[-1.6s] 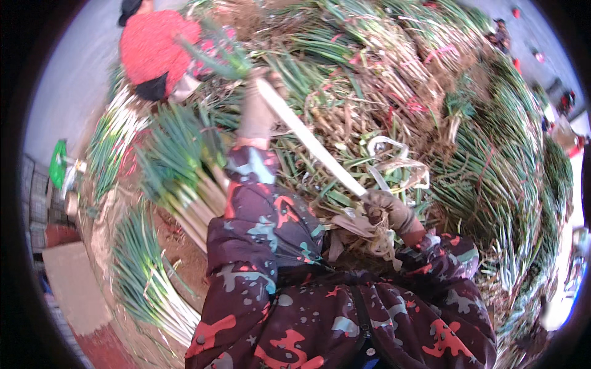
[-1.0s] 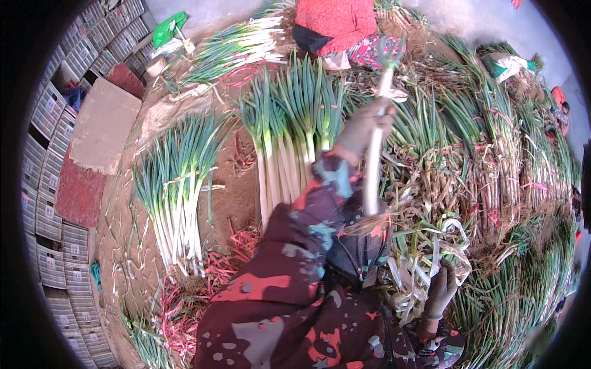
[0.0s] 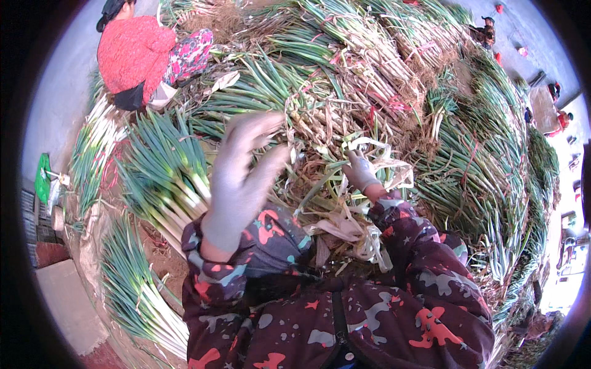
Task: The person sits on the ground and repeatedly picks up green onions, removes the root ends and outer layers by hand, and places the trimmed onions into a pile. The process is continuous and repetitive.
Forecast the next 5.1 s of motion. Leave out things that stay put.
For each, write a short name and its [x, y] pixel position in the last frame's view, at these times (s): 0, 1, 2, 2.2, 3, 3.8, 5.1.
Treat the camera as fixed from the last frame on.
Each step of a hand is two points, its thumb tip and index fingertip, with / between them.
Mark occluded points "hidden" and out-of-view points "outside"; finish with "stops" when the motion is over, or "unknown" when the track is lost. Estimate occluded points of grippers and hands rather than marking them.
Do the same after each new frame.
slender green onion: hidden [327, 85] [269, 106] [272, 109] [286, 101] [265, 116] [132, 265]
left hand: [278, 152]/[274, 122] [306, 91]/[309, 87] [234, 70]/[252, 71] [241, 73]/[260, 74] [269, 68]/[287, 70] [228, 75]/[239, 76] [125, 255]/[124, 249]
right hand: [346, 165]/[346, 153] [339, 146]/[337, 140] [344, 150]/[347, 142] [336, 176]/[332, 163] [336, 171]/[341, 156] [373, 200]/[376, 198] [336, 188]/[336, 182]

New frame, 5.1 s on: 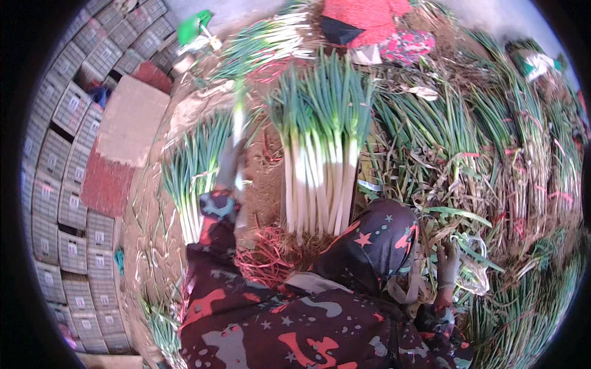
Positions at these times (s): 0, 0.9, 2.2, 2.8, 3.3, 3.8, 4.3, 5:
slender green onion: [239, 152] [254, 184] stops
thick green onion with fanned leaves: hidden hidden [462, 137] [472, 142] [511, 150] [489, 154] [464, 152] [463, 149]
left hand: [245, 141]/[247, 135] [472, 156]/[474, 151] [462, 115]/[465, 120] [467, 116]/[477, 121] [489, 196]/[488, 202] [489, 145]/[497, 153] [463, 117]/[470, 124] [460, 106]/[464, 109]
right hand: [441, 248]/[444, 243] [454, 200]/[456, 201] [458, 218]/[462, 215] [449, 218]/[446, 210] [485, 221]/[488, 212] [484, 211]/[482, 200] [456, 242]/[452, 242] [441, 287]/[443, 289]

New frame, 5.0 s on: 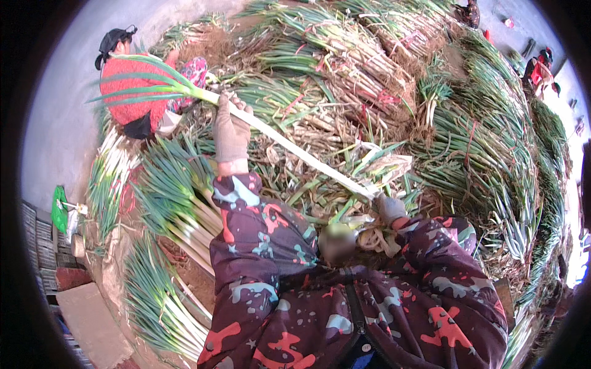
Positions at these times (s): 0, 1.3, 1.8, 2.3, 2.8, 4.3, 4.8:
thick green onion with fanned leaves: [251, 121] [269, 107] [275, 108] [234, 126] [227, 123] hidden hidden
left hand: [218, 100]/[225, 98] [277, 107]/[287, 100] [285, 108]/[293, 102] [214, 110]/[220, 103] [218, 116]/[212, 113] [298, 158]/[298, 154] [285, 185]/[284, 182]
right hand: [376, 206]/[381, 204] [306, 132]/[302, 137] [317, 132]/[314, 136] [369, 188]/[375, 185] [332, 183]/[328, 174] [334, 165]/[334, 155] [352, 173]/[356, 168]

